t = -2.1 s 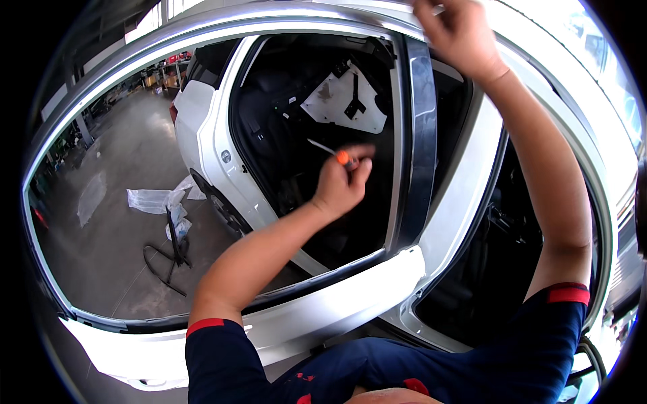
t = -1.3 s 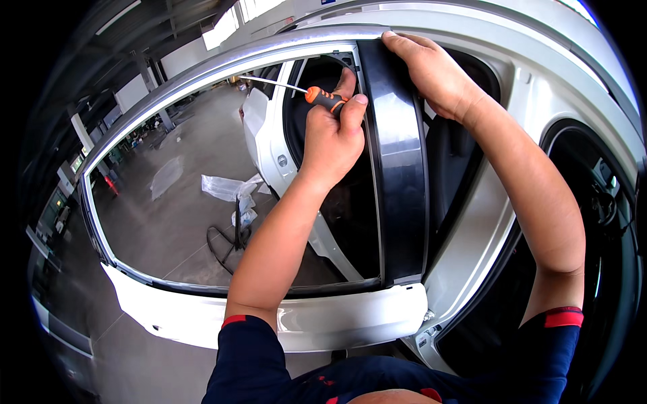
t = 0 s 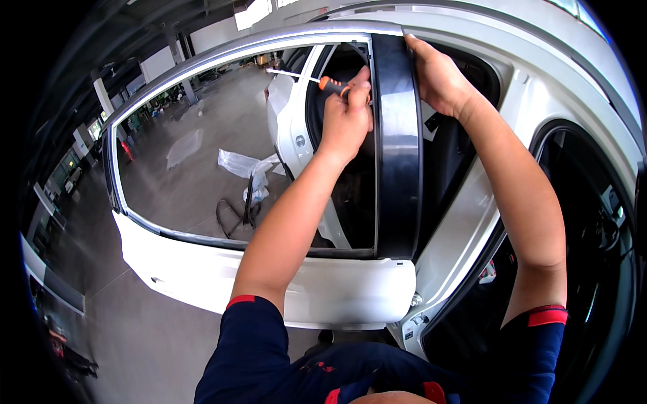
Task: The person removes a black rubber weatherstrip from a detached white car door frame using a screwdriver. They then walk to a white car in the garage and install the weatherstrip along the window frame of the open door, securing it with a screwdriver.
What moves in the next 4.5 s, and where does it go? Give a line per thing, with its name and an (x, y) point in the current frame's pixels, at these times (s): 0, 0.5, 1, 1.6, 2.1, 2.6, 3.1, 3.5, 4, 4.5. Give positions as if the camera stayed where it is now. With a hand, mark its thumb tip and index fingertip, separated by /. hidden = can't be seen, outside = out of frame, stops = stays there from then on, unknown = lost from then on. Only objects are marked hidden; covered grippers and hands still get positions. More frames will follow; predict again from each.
orange and black screwdriver: (323, 84) (313, 81) (156, 203) (109, 216) (94, 235) (102, 199) (106, 207) stops
small black rubber corner piece: hidden hidden (177, 217) (152, 187) (142, 168) (135, 119) stops
white car door: (253, 265) (253, 260) (203, 252) (203, 252) (203, 252) (192, 244) stops
left hand: (366, 80)/(369, 73) (352, 95)/(359, 92) (164, 192)/(186, 180) (122, 217)/(126, 202) (99, 218)/(105, 228) (105, 186)/(115, 189) (107, 192)/(118, 193) stops
right hand: (407, 36)/(387, 49) (425, 42)/(411, 42) (178, 229)/(158, 185) (153, 188)/(150, 177) (143, 164)/(141, 162) (136, 117)/(135, 116) (137, 116)/(136, 117) (132, 120)/(131, 118) (133, 120)/(136, 114) (132, 126)/(133, 122)

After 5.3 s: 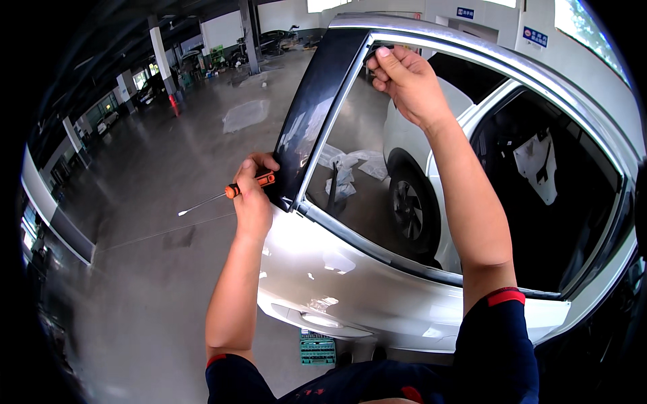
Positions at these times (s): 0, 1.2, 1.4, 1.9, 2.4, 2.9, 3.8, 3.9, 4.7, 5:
orange and black screwdriver: (231, 191) (229, 193) (226, 193) (227, 193) (230, 193) (231, 195) (230, 195) (229, 195) (219, 195) (219, 196)
small black rubber corner piece: (376, 48) (378, 51) (372, 52) (373, 50) (382, 51) (384, 49) (380, 50) (378, 52) (358, 48) (360, 49)
left hand: (245, 160)/(273, 168) (243, 163)/(269, 174) (240, 162)/(267, 175) (238, 165)/(267, 175) (244, 163)/(271, 172) (244, 164)/(272, 174) (242, 167)/(270, 175) (242, 164)/(269, 176) (229, 168)/(255, 181) (228, 169)/(254, 181)
right hand: (382, 51)/(375, 58) (383, 52)/(372, 45) (382, 52)/(368, 44) (386, 54)/(372, 51) (396, 51)/(377, 37) (386, 53)/(376, 58) (384, 51)/(375, 48) (385, 52)/(379, 39) (375, 51)/(363, 36) (379, 53)/(365, 36)

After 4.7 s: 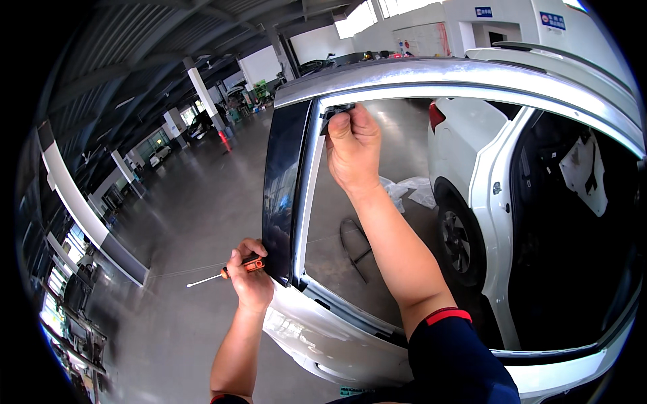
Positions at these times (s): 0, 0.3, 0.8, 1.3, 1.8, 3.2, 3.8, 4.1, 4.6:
orange and black screwdriver: (225, 273) (225, 274) (225, 272) (222, 263) (198, 237) (231, 217) (224, 221) (223, 219) (239, 211)
white car door: (379, 346) (380, 346) (381, 344) (384, 349) (376, 357) (393, 350) stops
left hand: (231, 251)/(258, 257) (230, 251)/(257, 258) (232, 249)/(259, 258) (234, 241)/(260, 256) (216, 212)/(251, 209) (242, 203)/(265, 190) (249, 208)/(279, 197) (226, 221)/(250, 193) (252, 208)/(268, 200)
right hand: (342, 117)/(332, 97) (347, 117)/(332, 97) (348, 112)/(331, 104) (347, 105)/(337, 112) (345, 105)/(337, 110) (301, 183)/(284, 203) (303, 267)/(287, 280) (258, 190)/(239, 192) (177, 168)/(155, 153)

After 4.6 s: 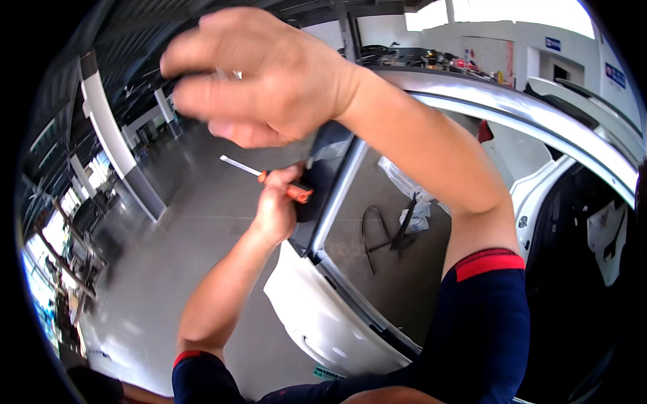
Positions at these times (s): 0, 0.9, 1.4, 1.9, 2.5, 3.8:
orange and black screwdriver: (265, 177) (265, 188) (255, 186) (257, 188) (265, 181) (218, 272)
white car door: (372, 345) (360, 341) (353, 335) (353, 334) (364, 345) (428, 357)
left hand: (278, 177)/(295, 173) (282, 178)/(312, 172) (275, 175)/(314, 173) (280, 170)/(319, 172) (280, 171)/(311, 167) (242, 264)/(282, 251)
right hand: (217, 126)/(199, 108) (487, 135)/(542, 139) (526, 219)/(566, 194) (465, 94)/(535, 114) (451, 86)/(538, 116) outside

